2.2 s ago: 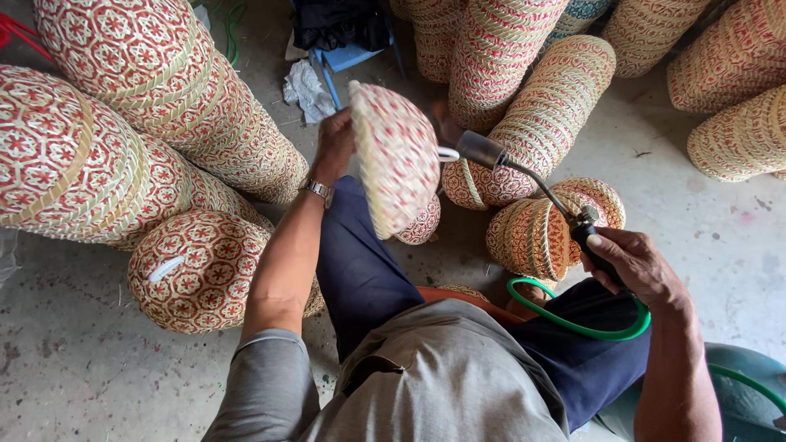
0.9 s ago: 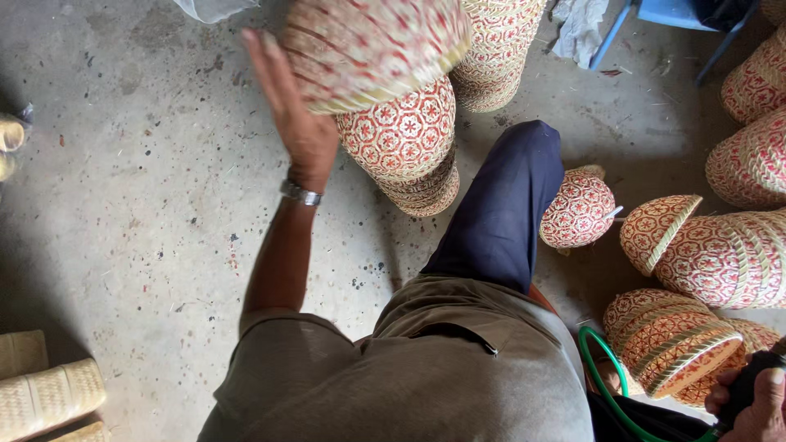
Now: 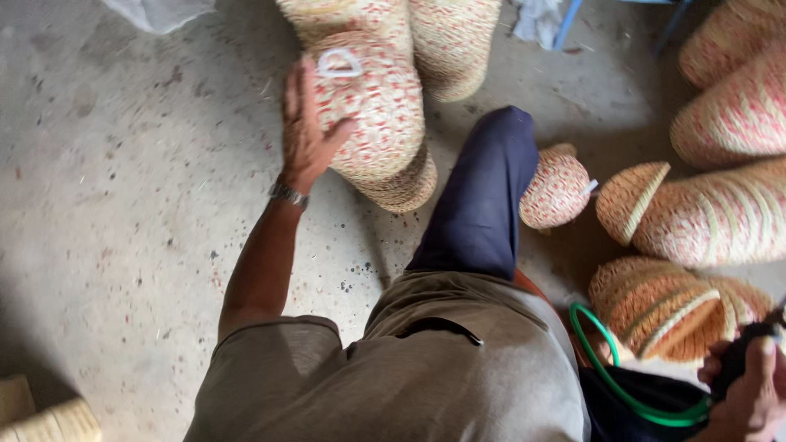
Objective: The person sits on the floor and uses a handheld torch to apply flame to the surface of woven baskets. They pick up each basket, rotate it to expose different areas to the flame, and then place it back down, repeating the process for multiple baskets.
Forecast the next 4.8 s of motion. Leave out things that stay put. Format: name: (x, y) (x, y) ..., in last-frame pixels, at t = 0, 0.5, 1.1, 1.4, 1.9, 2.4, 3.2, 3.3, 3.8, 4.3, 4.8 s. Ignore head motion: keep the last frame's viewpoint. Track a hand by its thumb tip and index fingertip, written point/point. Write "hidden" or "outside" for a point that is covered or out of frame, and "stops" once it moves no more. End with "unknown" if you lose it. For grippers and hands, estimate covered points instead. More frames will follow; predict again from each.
gas torch with green hose: (752, 346) outside outside (785, 263) (751, 253) (713, 245) (758, 272) (768, 277) (771, 277) (747, 270) (748, 265)
red-patterned woven basket with white loop: (555, 190) (555, 190) (530, 181) (529, 176) (572, 140) (635, 55) (653, 73) (651, 81) (631, 112) (622, 118) (645, 109)
left hand: (360, 118)/(298, 55) (496, 153)/(507, 120) (529, 179)/(501, 179) (538, 172)/(511, 175) (551, 136)/(544, 120) (557, 50)/(587, 41) outside/(617, 1) outside/(620, 6) (631, 31)/(588, 51) (638, 60)/(608, 63) (625, 75)/(607, 83)
right hand: (764, 345)/(742, 340) outside/(759, 355) (759, 343)/(729, 326) (751, 323)/(718, 308) (728, 306)/(697, 306) (692, 320)/(671, 335) (749, 361)/(714, 382) (755, 366)/(720, 384) (753, 359)/(720, 380) (735, 351)/(704, 372) (728, 347)/(701, 370)

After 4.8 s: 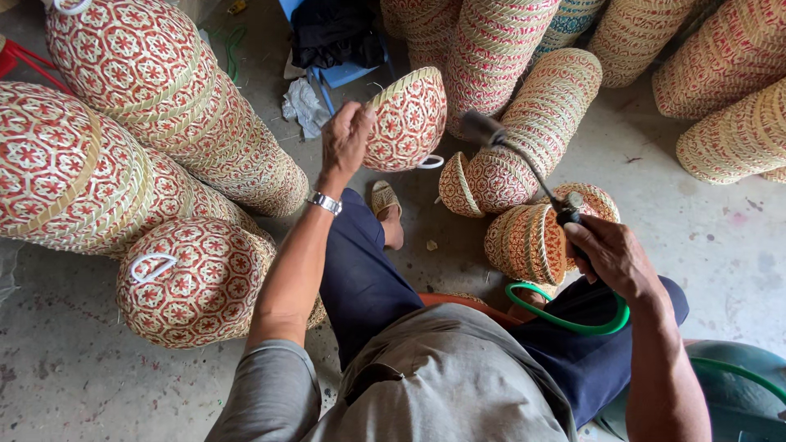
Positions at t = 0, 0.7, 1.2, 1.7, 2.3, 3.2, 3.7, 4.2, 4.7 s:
gas torch with green hose: (532, 168) (521, 201) (491, 182) (507, 179) (528, 146) (560, 152) (579, 146) (514, 173) (471, 202)
red-patterned woven basket with white loop: (403, 120) (389, 116) (398, 132) (366, 111) (403, 134) (466, 165) (493, 230) (456, 189) (420, 151)
left hand: (370, 110)/(369, 120) (333, 136)/(349, 122) (397, 164)/(403, 156) (390, 177)/(394, 167) (399, 203)/(407, 192) (495, 232)/(496, 219) (445, 192)/(435, 158) (407, 212)/(414, 211) (389, 197)/(377, 177)
right hand: (568, 226)/(573, 253) (566, 248)/(571, 274) (538, 233)/(541, 254) (552, 234)/(552, 253) (564, 201)/(569, 225) (507, 210)/(515, 216) (553, 222)/(569, 222) (539, 235)/(538, 247) (496, 253)/(499, 248)

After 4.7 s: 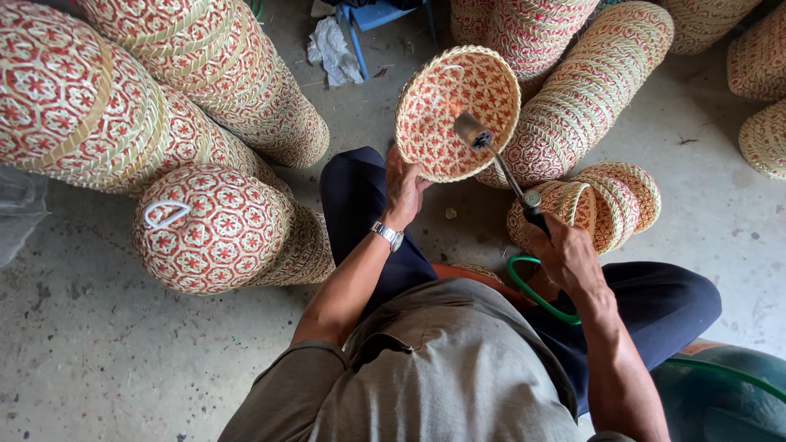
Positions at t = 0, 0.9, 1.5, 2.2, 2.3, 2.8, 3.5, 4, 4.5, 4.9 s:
gas torch with green hose: (507, 174) (506, 183) (551, 148) (564, 154) (569, 134) (571, 152) (566, 160) (554, 164) (568, 157) (573, 144)
red-patterned woven basket with white loop: (457, 113) (404, 79) (418, 86) (443, 87) (449, 93) (456, 102) (421, 107) (442, 110) (431, 131) (427, 96)
left hand: (418, 161)/(407, 138) (392, 145)/(379, 131) (379, 134)/(373, 125) (387, 86)/(391, 89) (396, 89)/(396, 96) (400, 94)/(401, 98) (408, 52)/(415, 25) (436, 96)/(437, 74) (412, 101)/(421, 89) (362, 93)/(367, 74)
right hand: (527, 231)/(530, 227) (531, 239)/(532, 238) (569, 217)/(572, 228) (589, 209)/(588, 234) (591, 204)/(589, 231) (592, 226)/(588, 250) (600, 224)/(598, 253) (587, 219)/(591, 249) (601, 209)/(599, 238) (610, 211)/(606, 240)

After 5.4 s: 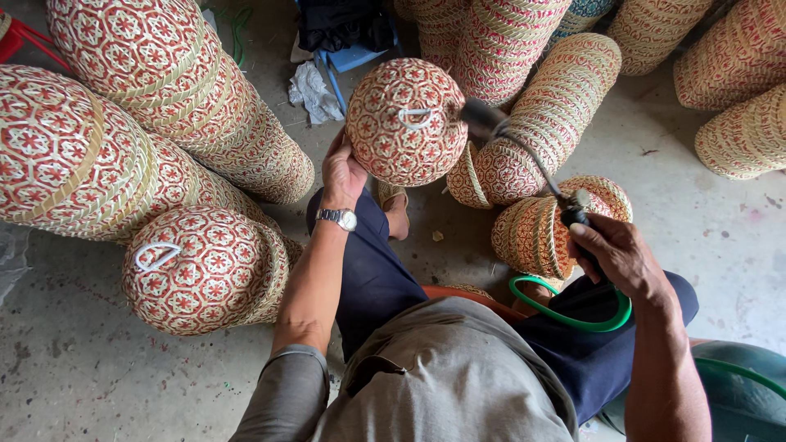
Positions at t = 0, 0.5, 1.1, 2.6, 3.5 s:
gas torch with green hose: (538, 162) (539, 159) (521, 168) (573, 167) (547, 147)
red-patterned woven basket with white loop: (405, 122) (404, 123) (402, 110) (352, 95) (174, 260)
left hand: (348, 135)/(351, 121) (346, 137)/(352, 123) (354, 128)/(350, 118) (268, 133)/(256, 99) (115, 253)/(43, 250)
right hand: (574, 226)/(574, 250) (573, 218)/(574, 244) (551, 230)/(555, 258) (592, 225)/(588, 240) (575, 212)/(579, 231)

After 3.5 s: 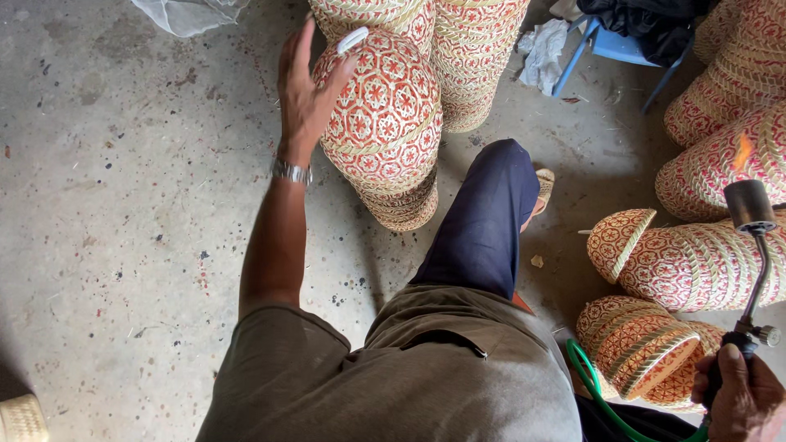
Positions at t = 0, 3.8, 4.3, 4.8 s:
gas torch with green hose: (761, 276) hidden hidden (785, 246)
red-patterned woven basket with white loop: (377, 104) (330, 86) (328, 77) (302, 56)
stack of nested woven baskets: (395, 184) (352, 148) (350, 142) (347, 109)
left hand: (351, 62)/(307, 16) (332, 165)/(350, 146) (336, 168)/(356, 161) (428, 171)/(428, 171)

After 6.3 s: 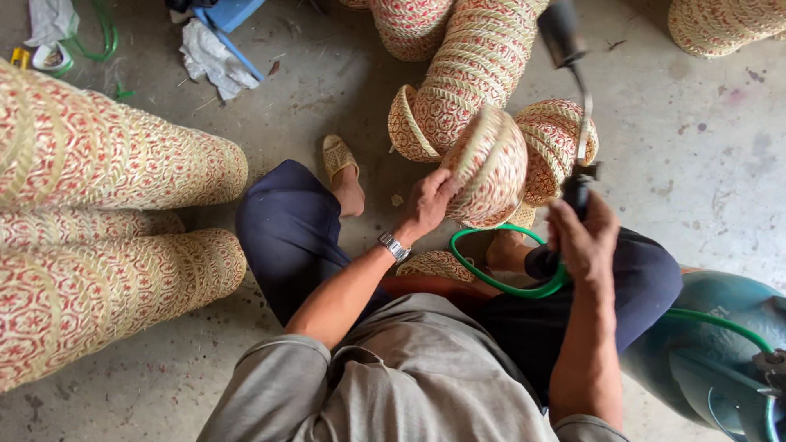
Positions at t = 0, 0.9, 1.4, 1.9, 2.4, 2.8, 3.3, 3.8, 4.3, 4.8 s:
gas torch with green hose: (585, 110) (499, 115) (489, 118) (488, 140) (460, 149) (433, 169) (433, 164) (427, 168) (460, 142) (443, 145)
red-patterned woven basket with white loop: (473, 162) (413, 173) (407, 185) (319, 124) (284, 128) (273, 117) (264, 108) (272, 86) (280, 127) (298, 112)
red-patterned woven basket with white loop: (504, 174) (429, 243) (437, 227) (277, 379) stops
left hand: (455, 180)/(449, 192) (433, 202)/(436, 208) (439, 211)/(441, 214) (279, 131)/(289, 126) (182, 118)/(213, 128) (166, 118)/(195, 102) (174, 122)/(195, 100) (206, 126)/(222, 101) (179, 110)/(204, 120) (256, 129)/(272, 125)
right hand: (551, 200)/(553, 201) (450, 199)/(491, 182) (459, 198)/(493, 188) (512, 208)/(518, 222) (506, 218)/(517, 228) (492, 229)/(505, 229) (487, 229)/(496, 230) (475, 237)/(486, 243) (507, 203)/(518, 228) (489, 206)/(501, 213)

